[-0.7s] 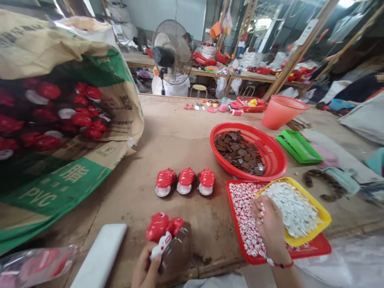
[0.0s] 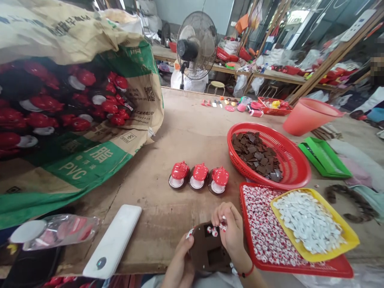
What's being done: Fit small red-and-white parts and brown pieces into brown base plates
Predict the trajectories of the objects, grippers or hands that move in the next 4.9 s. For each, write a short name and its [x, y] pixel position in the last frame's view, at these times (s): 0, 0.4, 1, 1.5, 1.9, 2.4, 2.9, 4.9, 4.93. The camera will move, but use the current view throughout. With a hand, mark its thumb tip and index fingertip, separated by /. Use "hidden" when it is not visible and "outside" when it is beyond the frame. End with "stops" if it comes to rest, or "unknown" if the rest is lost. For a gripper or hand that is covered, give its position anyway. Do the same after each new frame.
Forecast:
red toy with brown base plate: [208, 248] [209, 244] [208, 246] [210, 246] [211, 233] [215, 229] [202, 218] hidden hidden
handful of small red-and-white parts: [218, 227] [227, 219] [222, 223] [222, 225] [233, 232] [241, 233] hidden hidden hidden
left hand: [194, 234]/[199, 229] [194, 232]/[198, 232] [197, 243]/[199, 240] [203, 242]/[202, 240] [202, 234]/[201, 232] [204, 230]/[204, 228] [191, 219]/[191, 211] unknown
right hand: [226, 205]/[224, 220] [226, 201]/[230, 218] [225, 204]/[226, 222] [225, 205]/[226, 223] [243, 216]/[237, 232] [254, 219]/[245, 235] [265, 205]/[265, 200] [252, 161]/[250, 160] [253, 159]/[252, 158]

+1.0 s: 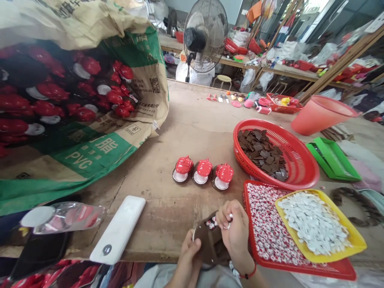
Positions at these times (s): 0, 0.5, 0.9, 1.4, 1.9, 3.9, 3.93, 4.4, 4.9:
red toy with brown base plate: [211, 241] [213, 241] [214, 228] [218, 225] [205, 213] hidden hidden hidden [202, 216]
handful of small red-and-white parts: [227, 219] [226, 221] [237, 228] [245, 230] hidden hidden hidden hidden hidden
left hand: [200, 237]/[202, 234] [206, 236]/[205, 234] [205, 228]/[204, 226] [207, 225]/[206, 222] [194, 213]/[194, 205] unknown
right hand: [230, 200]/[230, 218] [229, 202]/[230, 220] [248, 214]/[241, 229] [259, 217]/[249, 232] [269, 204]/[269, 198] [257, 158]/[255, 157] [258, 157]/[257, 156] [256, 159]/[258, 156] [232, 203]/[227, 186]

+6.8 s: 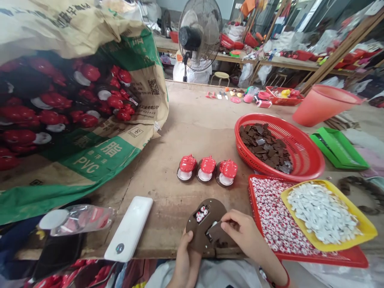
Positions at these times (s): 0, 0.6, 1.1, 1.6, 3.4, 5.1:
red toy with brown base plate: [206, 226] [208, 229] [205, 223] [191, 224] [202, 269] hidden
flat brown cover piece: [217, 231] [218, 233] [215, 228] [198, 232] hidden hidden
left hand: [194, 229]/[195, 220] [196, 233]/[197, 224] [192, 226]/[191, 218] [178, 231]/[178, 217] [184, 281]/[184, 267] [187, 228]/[193, 212]
right hand: [223, 222]/[221, 228] [221, 228]/[222, 227] [227, 209]/[225, 205] [224, 214]/[220, 211] unknown

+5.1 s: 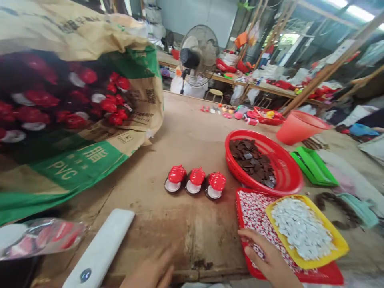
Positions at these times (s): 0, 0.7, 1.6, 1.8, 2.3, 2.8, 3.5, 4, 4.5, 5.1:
red toy with brown base plate: [175, 178] [172, 213] [206, 244] [206, 247] [206, 246] [209, 242] [212, 239] [210, 236] [209, 236] [203, 230]
handful of small red-and-white parts: hidden hidden [267, 231] [226, 227] [228, 230] [234, 244] [233, 243] [233, 241] [220, 240] hidden
left hand: [171, 246]/[179, 228] [163, 236]/[165, 228] [184, 231]/[189, 229] [201, 252]/[194, 230] [202, 254]/[196, 234] [203, 254]/[193, 238] [209, 254]/[194, 239] [206, 250]/[194, 236] [205, 249]/[193, 236] [196, 239]/[187, 230]
right hand: [244, 246]/[236, 234] [236, 222]/[238, 210] [268, 213]/[261, 225] [235, 212]/[229, 228] [231, 214]/[228, 232] [240, 227]/[233, 243] [243, 231]/[233, 241] [243, 228]/[235, 243] [242, 229]/[237, 247] [256, 225]/[253, 219]

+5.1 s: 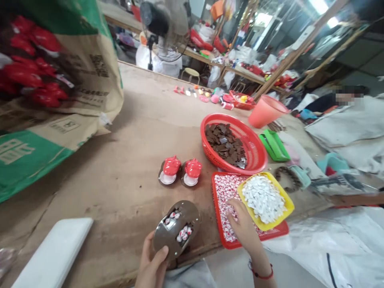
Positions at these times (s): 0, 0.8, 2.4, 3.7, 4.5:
red toy with brown base plate: [176, 230] [183, 245] [177, 246] [183, 251] [179, 253]
flat brown cover piece: hidden hidden hidden [198, 231] [180, 235]
small white plastic piece: hidden hidden [174, 230] [181, 232] hidden
left hand: [169, 240]/[160, 231] [174, 262]/[165, 244] [162, 265]/[161, 236] [173, 266]/[168, 241] [173, 264]/[168, 239]
right hand: [230, 210]/[227, 204] [247, 195]/[245, 194] [217, 153]/[219, 152] [202, 228]/[195, 229] [193, 237]/[173, 233]

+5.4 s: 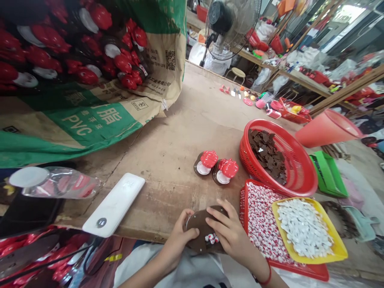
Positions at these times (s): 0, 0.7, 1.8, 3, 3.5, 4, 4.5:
red toy with brown base plate: [206, 230] [207, 234] [202, 213] hidden hidden [198, 189] [201, 198]
flat brown cover piece: [211, 218] [207, 224] [201, 202] hidden hidden hidden hidden
flat brown cover piece: hidden hidden hidden hidden hidden [249, 171] [204, 204]
left hand: [199, 231]/[194, 218] [202, 225]/[193, 222] [196, 210]/[190, 200] unknown
right hand: [217, 227]/[205, 222] [219, 212]/[215, 208] [295, 211]/[293, 204] unknown

